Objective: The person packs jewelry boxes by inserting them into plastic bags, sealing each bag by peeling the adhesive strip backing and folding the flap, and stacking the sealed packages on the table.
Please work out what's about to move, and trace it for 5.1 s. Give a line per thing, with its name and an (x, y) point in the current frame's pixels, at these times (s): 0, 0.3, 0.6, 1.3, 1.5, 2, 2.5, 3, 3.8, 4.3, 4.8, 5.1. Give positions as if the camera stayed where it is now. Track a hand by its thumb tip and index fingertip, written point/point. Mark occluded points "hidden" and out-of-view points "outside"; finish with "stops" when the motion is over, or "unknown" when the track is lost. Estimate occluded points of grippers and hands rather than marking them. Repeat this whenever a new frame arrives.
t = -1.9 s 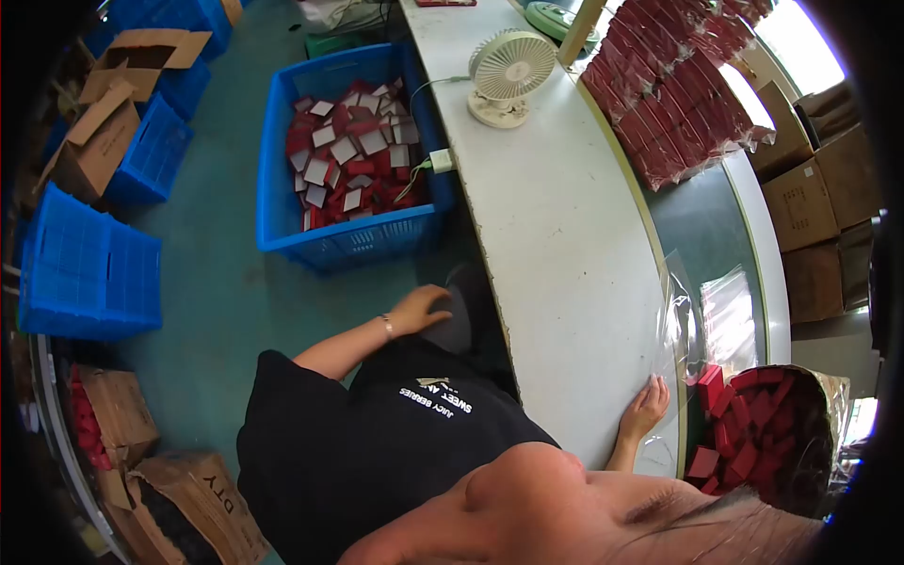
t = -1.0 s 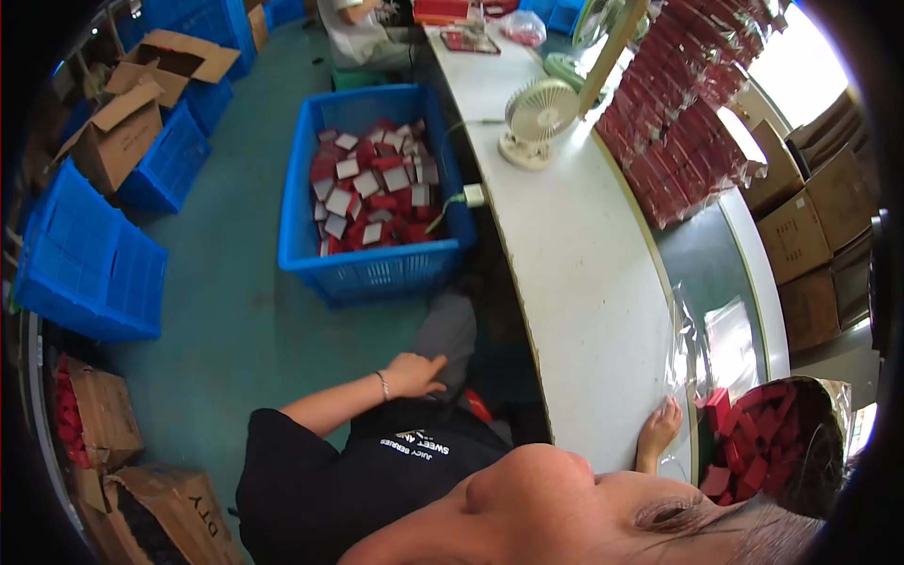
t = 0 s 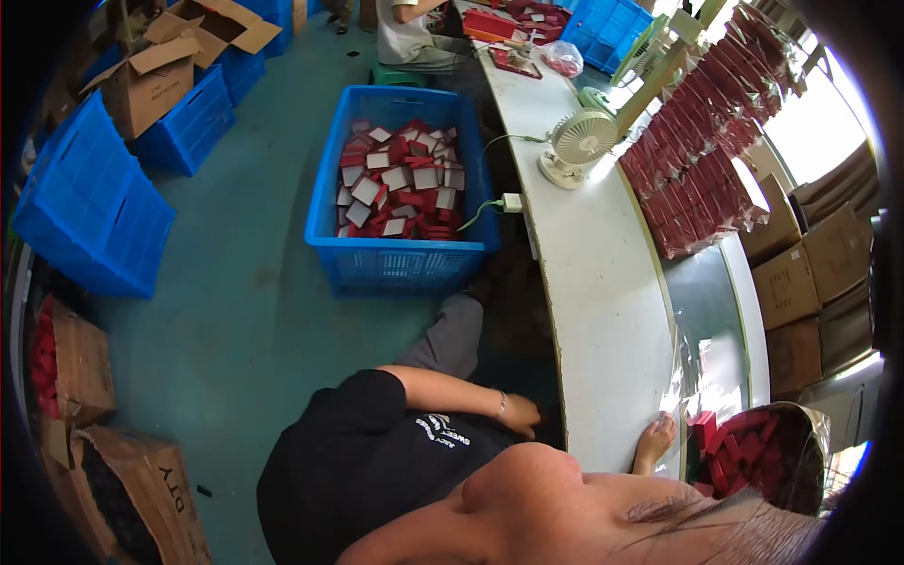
clear plastic bag: (678, 374) (678, 374) (678, 374) (678, 374) (678, 374) (650, 388) (628, 380) (628, 380) (617, 368) (603, 360) (587, 367) (574, 366)
red jewelry box: (702, 428) (702, 428) (702, 428) (702, 428) (702, 428) (702, 428) (702, 428) (688, 477) (680, 482) (672, 489) stops
red jewelry box: hidden hidden hidden hidden hidden (733, 423) (720, 448) (719, 499) (702, 496) (687, 489) (680, 485) (696, 490)
left hand: (528, 439)/(529, 424) (530, 461)/(527, 454) (507, 461)/(503, 455) (483, 426)/(486, 419) unknown
right hand: (656, 425)/(666, 415) (657, 426)/(666, 415) (658, 426)/(666, 416) (655, 425)/(666, 412) (657, 420)/(670, 405) (648, 419)/(664, 399) (722, 440)/(730, 428) (691, 492)/(708, 476) (658, 488)/(700, 477) (665, 490)/(696, 488) (651, 495)/(696, 479) (673, 495)/(707, 486)

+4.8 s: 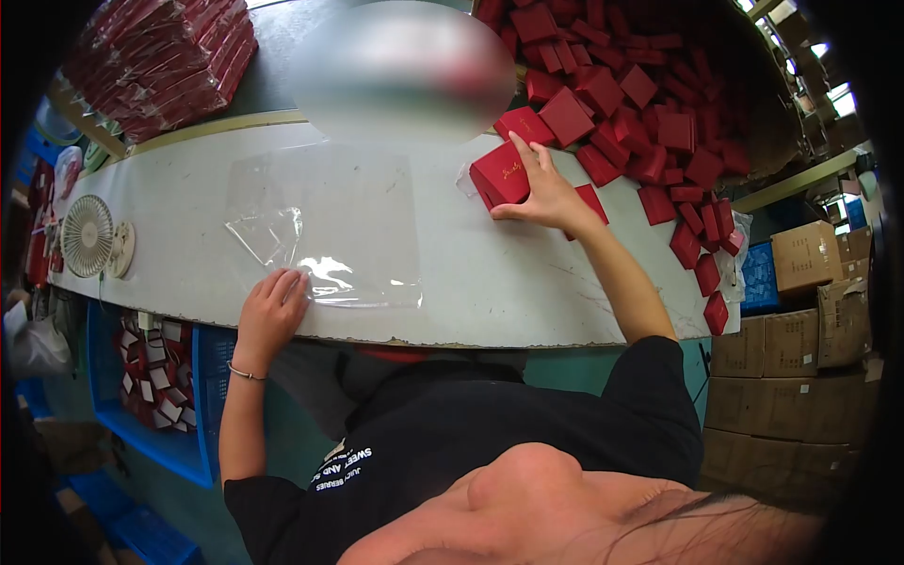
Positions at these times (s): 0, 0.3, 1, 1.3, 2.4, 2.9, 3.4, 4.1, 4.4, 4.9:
clear plastic bag: (328, 226) (318, 249) (340, 239) (323, 246) (271, 217) (319, 212) (307, 203) (302, 188) (307, 186) (330, 212)
red jewelry box: (487, 195) (487, 195) (452, 217) hidden hidden (350, 231) (342, 223) (338, 234) (336, 239) (333, 247)
red jewelry box: (503, 172) (522, 154) (464, 193) hidden hidden (346, 203) (344, 195) (330, 214) (324, 223) (314, 237)
left hand: (304, 303)/(303, 279) (294, 322)/(261, 283) (342, 321)/(323, 280) (387, 326)/(351, 288) (310, 339)/(306, 339) (338, 310)/(333, 312) (318, 333)/(320, 313) (320, 317)/(322, 302) (320, 320)/(315, 278) (320, 310)/(297, 261)
right hand: (499, 216)/(512, 136) (511, 192)/(531, 124) (470, 236)/(481, 158) (407, 212)/(405, 137) (382, 215)/(349, 160) (370, 221)/(349, 172) (383, 225)/(351, 177) (388, 224)/(352, 173) (397, 218)/(373, 154) (346, 261)/(323, 207)

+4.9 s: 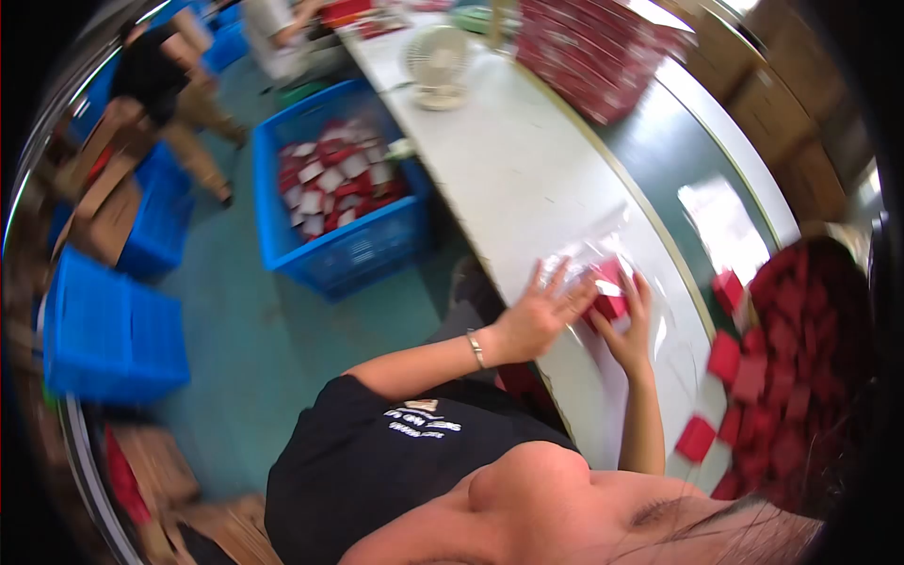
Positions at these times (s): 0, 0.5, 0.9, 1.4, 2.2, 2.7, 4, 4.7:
clear plastic bag: (586, 268) (641, 297) (636, 309) (627, 310) (643, 297) (644, 292) (636, 299) (632, 296)
red jewelry box: (605, 299) (658, 311) (620, 297) (661, 269) (658, 258) stops
red jewelry box: (609, 282) (686, 320) (645, 295) (677, 269) (671, 247) stops
red jewelry box: (725, 356) (725, 356) (725, 356) (725, 356) (750, 298) (734, 291) (612, 228) (612, 228)
red jewelry box: (727, 290) (727, 290) (727, 290) (727, 290) (727, 290) (732, 320) (595, 241) (595, 241)
red jewelry box: hidden hidden hidden hidden hidden hidden (749, 416) (696, 394)
left hand: (555, 316)/(593, 282) (574, 355)/(604, 346) (556, 362)/(610, 342) (558, 369)/(608, 348) (562, 346)/(612, 319) (565, 347)/(616, 309) (562, 344)/(607, 310) (559, 345)/(604, 312)
right hand: (595, 313)/(622, 272) (636, 332)/(684, 314) (609, 313)/(655, 291) (637, 269)/(687, 272) (734, 319)/(766, 289) (726, 335)/(755, 295) (727, 432)/(747, 417) (713, 447)/(746, 436)

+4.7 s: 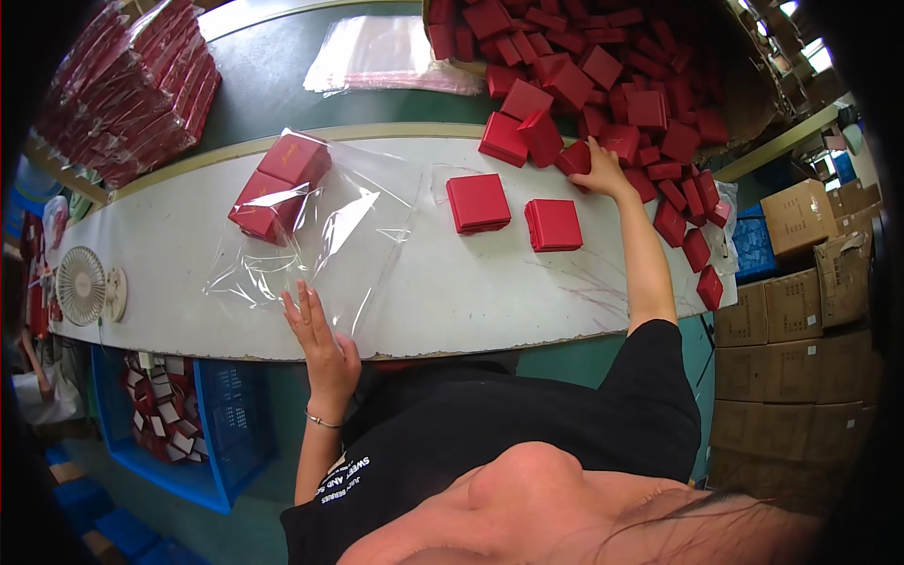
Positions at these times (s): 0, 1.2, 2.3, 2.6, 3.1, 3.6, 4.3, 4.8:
clear plastic bag: (318, 237) (273, 245) (324, 232) (323, 233) (320, 234) (315, 241) (285, 241) (326, 241)
red jewelry box: (477, 202) (322, 290) (254, 275) (254, 275) (254, 275) (254, 275) (254, 275) hidden
red jewelry box: (575, 158) (324, 259) (233, 264) stops
red jewelry box: (552, 225) (552, 225) (552, 225) (552, 225) (552, 225) (552, 225) (331, 250) (337, 195)
red jewelry box: hidden hidden (608, 149) (585, 180) (580, 223) (536, 144) (333, 224) (325, 176)
left hand: (335, 339)/(310, 289) (322, 331)/(293, 283) (325, 343)/(309, 287) unknown
right hand: (575, 180)/(590, 138) (347, 300)/(314, 250) (615, 162)/(610, 115) (590, 216)/(592, 163) (571, 261)/(574, 204) (515, 170)/(550, 125) (349, 263)/(338, 203) (369, 226)/(377, 181)

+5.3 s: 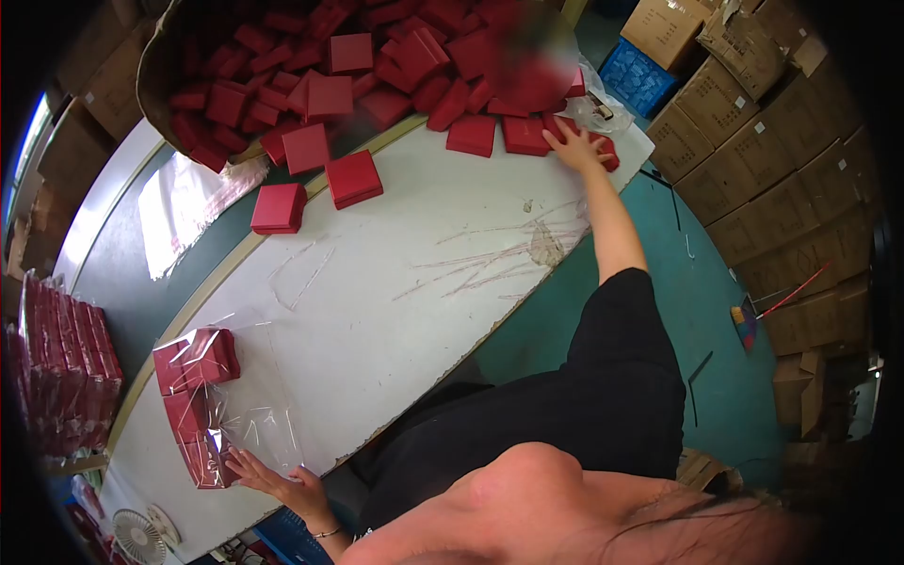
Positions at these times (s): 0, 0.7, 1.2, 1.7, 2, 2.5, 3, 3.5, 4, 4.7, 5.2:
clear plastic bag: (226, 403) (228, 407) (225, 414) (221, 421) (210, 434) (208, 436) (212, 430) (212, 434) (199, 438) (202, 435) (213, 435)
red jewelry box: (174, 367) (174, 367) (174, 367) (174, 367) (174, 367) (174, 367) (174, 367) (174, 367) (174, 367) (174, 367) (188, 355)
red jewelry box: (209, 353) (209, 353) (209, 353) (209, 353) (209, 353) (209, 353) (209, 353) (209, 353) (209, 353) (209, 353) (226, 360)
red jewelry box: (603, 153) (419, 197) (360, 209) (360, 182) (319, 251) (209, 420) (210, 414) (210, 414) (210, 414) (210, 414) (219, 425)
red jewelry box: (562, 134) (362, 230) (362, 230) (362, 230) (329, 253) (231, 416) (234, 417) (234, 417) (234, 417) hidden hidden
red jewelry box: (524, 134) (524, 134) (524, 134) (524, 134) (524, 134) (524, 134) (329, 245) (276, 206) (264, 447) (220, 463) (223, 476)
red jewelry box: (353, 178) (353, 178) (353, 178) (353, 178) (353, 178) (353, 178) (353, 178) (283, 237) (291, 463) (237, 472) hidden
right hand: (542, 134)/(560, 119) (423, 251)/(389, 186) (381, 229)/(388, 168) (373, 204)/(393, 145) (343, 278)/(326, 203) (251, 438)/(215, 398) (329, 288)/(267, 262) (290, 242)/(237, 218) (299, 454)/(245, 459) (285, 454)/(253, 453) (252, 372)/(203, 362)

